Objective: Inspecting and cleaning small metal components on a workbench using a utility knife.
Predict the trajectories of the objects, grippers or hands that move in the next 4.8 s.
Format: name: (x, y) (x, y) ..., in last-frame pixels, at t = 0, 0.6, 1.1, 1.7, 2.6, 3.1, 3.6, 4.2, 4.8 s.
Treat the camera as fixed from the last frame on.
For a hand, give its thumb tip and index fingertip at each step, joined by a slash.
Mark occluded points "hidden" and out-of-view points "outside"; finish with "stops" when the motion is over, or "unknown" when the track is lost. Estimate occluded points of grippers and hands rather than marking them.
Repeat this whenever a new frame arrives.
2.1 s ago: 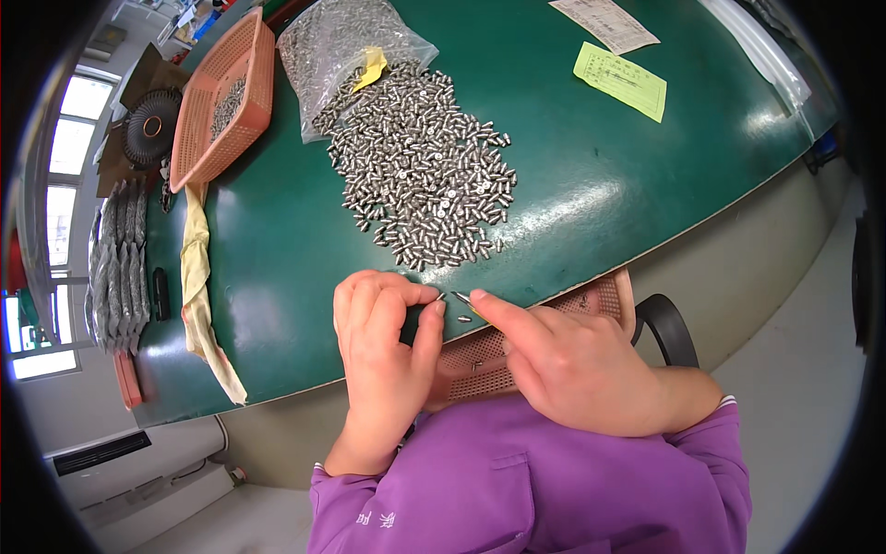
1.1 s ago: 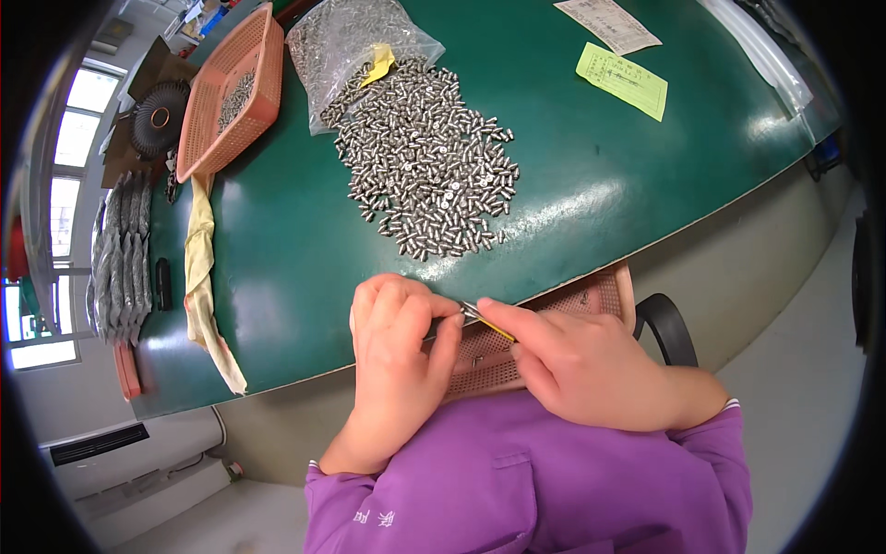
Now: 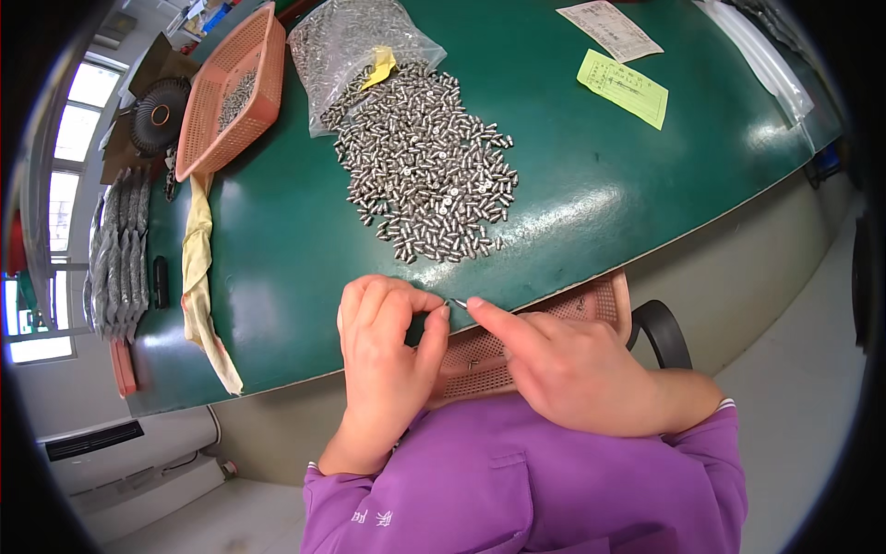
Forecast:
yellow utility knife: (476, 313) (466, 313) (494, 321) (467, 308) (460, 301) (490, 318) (488, 318) stops
small metal pin: hidden hidden (418, 261) (438, 297) (440, 293) hidden hidden hidden hidden
small metal pin: hidden hidden hidden hidden hidden hidden hidden (420, 262) (441, 307)
left hand: (434, 312)/(429, 309) (438, 314)/(431, 313) (414, 272)/(406, 266) (430, 307)/(429, 288) (430, 310)/(426, 275) (393, 262)/(385, 254) (396, 275)/(400, 270) (412, 277)/(401, 264) (427, 313)/(427, 296)

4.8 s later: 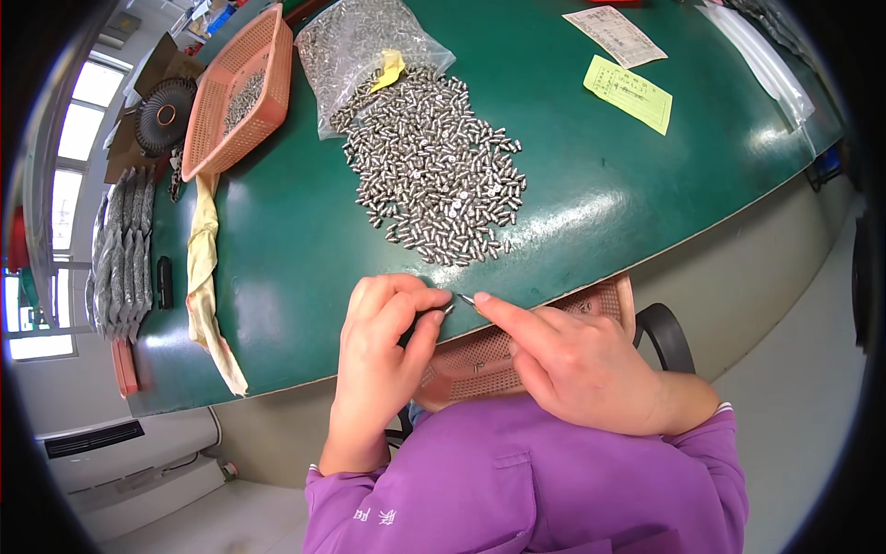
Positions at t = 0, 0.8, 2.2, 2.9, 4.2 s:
yellow utility knife: (489, 317) (477, 316) (481, 311) (468, 309) (483, 304)
left hand: (434, 315)/(435, 298) (442, 315)/(433, 314) (435, 306)/(430, 297) (439, 308)/(427, 283) (442, 298)/(435, 300)

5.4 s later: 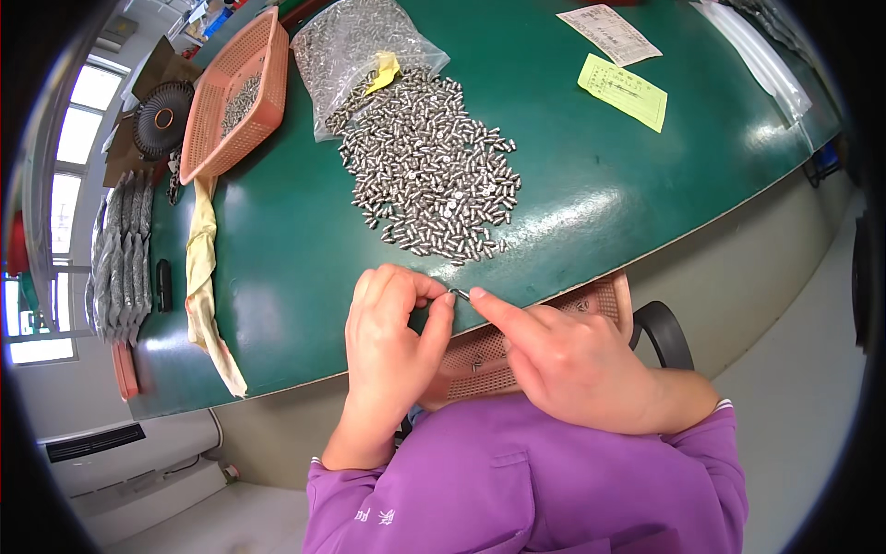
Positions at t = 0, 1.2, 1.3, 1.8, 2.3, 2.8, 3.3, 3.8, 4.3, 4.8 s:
yellow utility knife: (479, 305) (546, 278) (550, 284) (511, 308) (498, 308) (471, 312) (462, 312) (513, 312) (516, 319) (500, 313)
small metal pin: hidden hidden hidden hidden (425, 276) (435, 303) (441, 304) hidden hidden hidden
small metal pin: hidden hidden hidden hidden (377, 250) (377, 250) (377, 250) (377, 250) (412, 276) (451, 303)
left hand: (437, 298)/(430, 299) (456, 249)/(446, 235) (455, 251)/(448, 235) (415, 273)/(409, 259) (419, 286)/(408, 278) (429, 311)/(418, 306) (433, 311)/(420, 311) (398, 324)/(388, 304) (262, 303)/(258, 297) (449, 311)/(450, 291)
right hand: (512, 348)/(483, 289) (576, 307)/(542, 265) (572, 312)/(538, 269) (540, 340)/(497, 285) (540, 346)/(492, 297) (509, 357)/(472, 300) (504, 363)/(463, 304) (532, 340)/(491, 288) (537, 334)/(496, 286) (536, 343)/(493, 294)

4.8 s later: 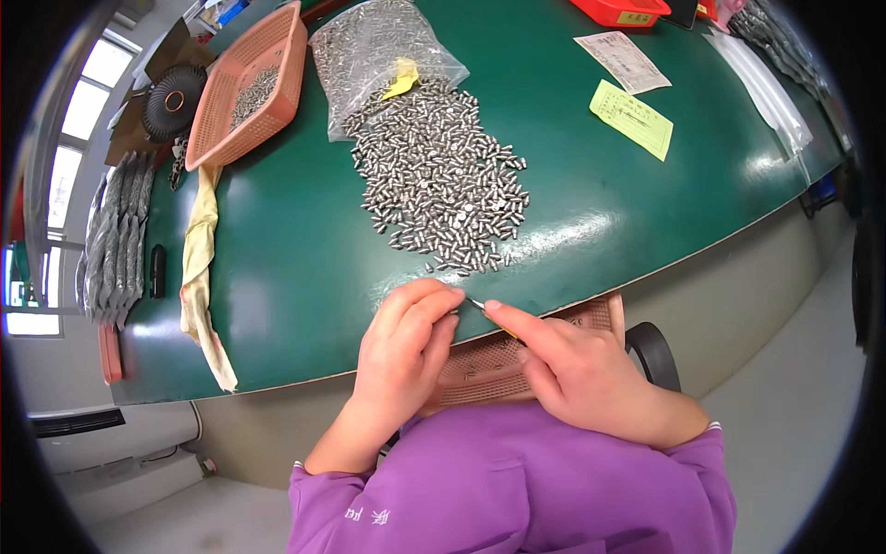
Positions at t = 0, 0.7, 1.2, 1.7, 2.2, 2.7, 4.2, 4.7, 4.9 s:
yellow utility knife: (501, 324) (481, 323) (477, 322) (492, 318) (478, 314) (475, 313) (495, 325) (501, 320) (488, 315)
small metal pin: hidden hidden hidden (427, 265) (451, 303) (454, 306) hidden hidden hidden
left hand: (451, 319)/(455, 300) (446, 319)/(438, 313) (446, 318)/(438, 311) (425, 278)/(412, 269) (442, 313)/(437, 305) (446, 321)/(441, 314) (450, 329)/(444, 318) (431, 289)/(431, 283) (437, 305)/(438, 295)
right hand: (533, 356)/(496, 305) (524, 366)/(485, 314) (528, 364)/(481, 316) (523, 358)/(492, 303) (510, 365)/(483, 304) (515, 362)/(482, 301) (518, 358)/(489, 299) stops

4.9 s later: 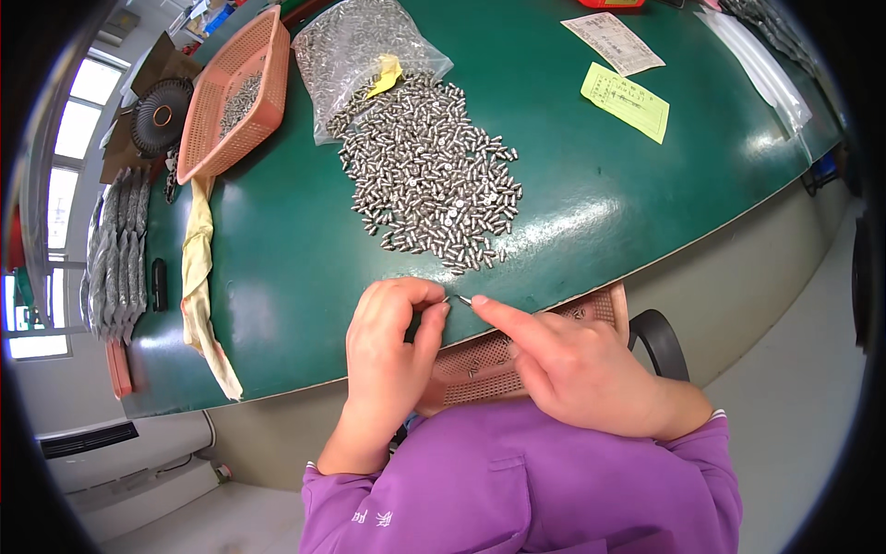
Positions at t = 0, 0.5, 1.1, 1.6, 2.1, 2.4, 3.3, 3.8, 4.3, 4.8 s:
yellow utility knife: (485, 313) (478, 308) (476, 310) (479, 312) (474, 310) (477, 314) (490, 310) (502, 319) (501, 315) (488, 305)
small metal pin: hidden hidden hidden hidden hidden hidden (461, 293) (470, 326) hidden hidden
left hand: (433, 305)/(433, 295) (439, 307)/(416, 265) (442, 308)/(421, 270) (435, 304)/(419, 271) (438, 308)/(422, 279) (444, 327)/(436, 297) (444, 299)/(439, 301) (456, 323)/(451, 311) (445, 298)/(442, 293) (447, 300)/(441, 301)

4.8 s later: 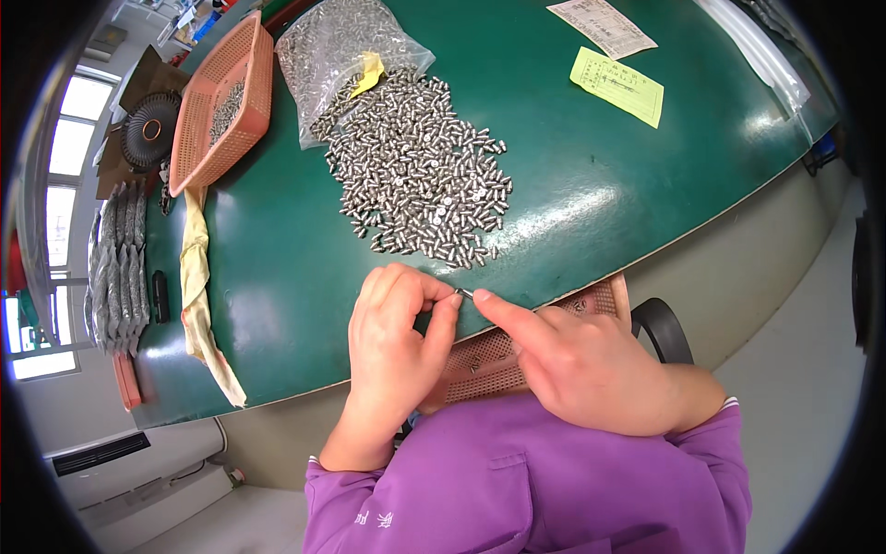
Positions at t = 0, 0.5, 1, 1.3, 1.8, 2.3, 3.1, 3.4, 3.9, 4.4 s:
yellow utility knife: (483, 303) (508, 302) (487, 304) (482, 307) (482, 306) (476, 303) (494, 315) (476, 310) stops
small metal pin: hidden (455, 269) (454, 284) (453, 293) (454, 292) (451, 292) hidden hidden hidden hidden
left hand: (443, 299)/(436, 300) (453, 280)/(439, 272) (437, 302)/(440, 294) (442, 301)/(418, 256) (440, 300)/(418, 256) (439, 306)/(422, 263) (436, 301)/(431, 292) (434, 305)/(424, 297) stops
right hand: (523, 353)/(487, 291) (535, 339)/(505, 281) (520, 348)/(489, 291) (517, 354)/(485, 293) (520, 353)/(486, 292) (523, 350)/(485, 291) (524, 346)/(492, 289) (513, 353)/(479, 295) (510, 359)/(475, 293) (520, 354)/(473, 297)

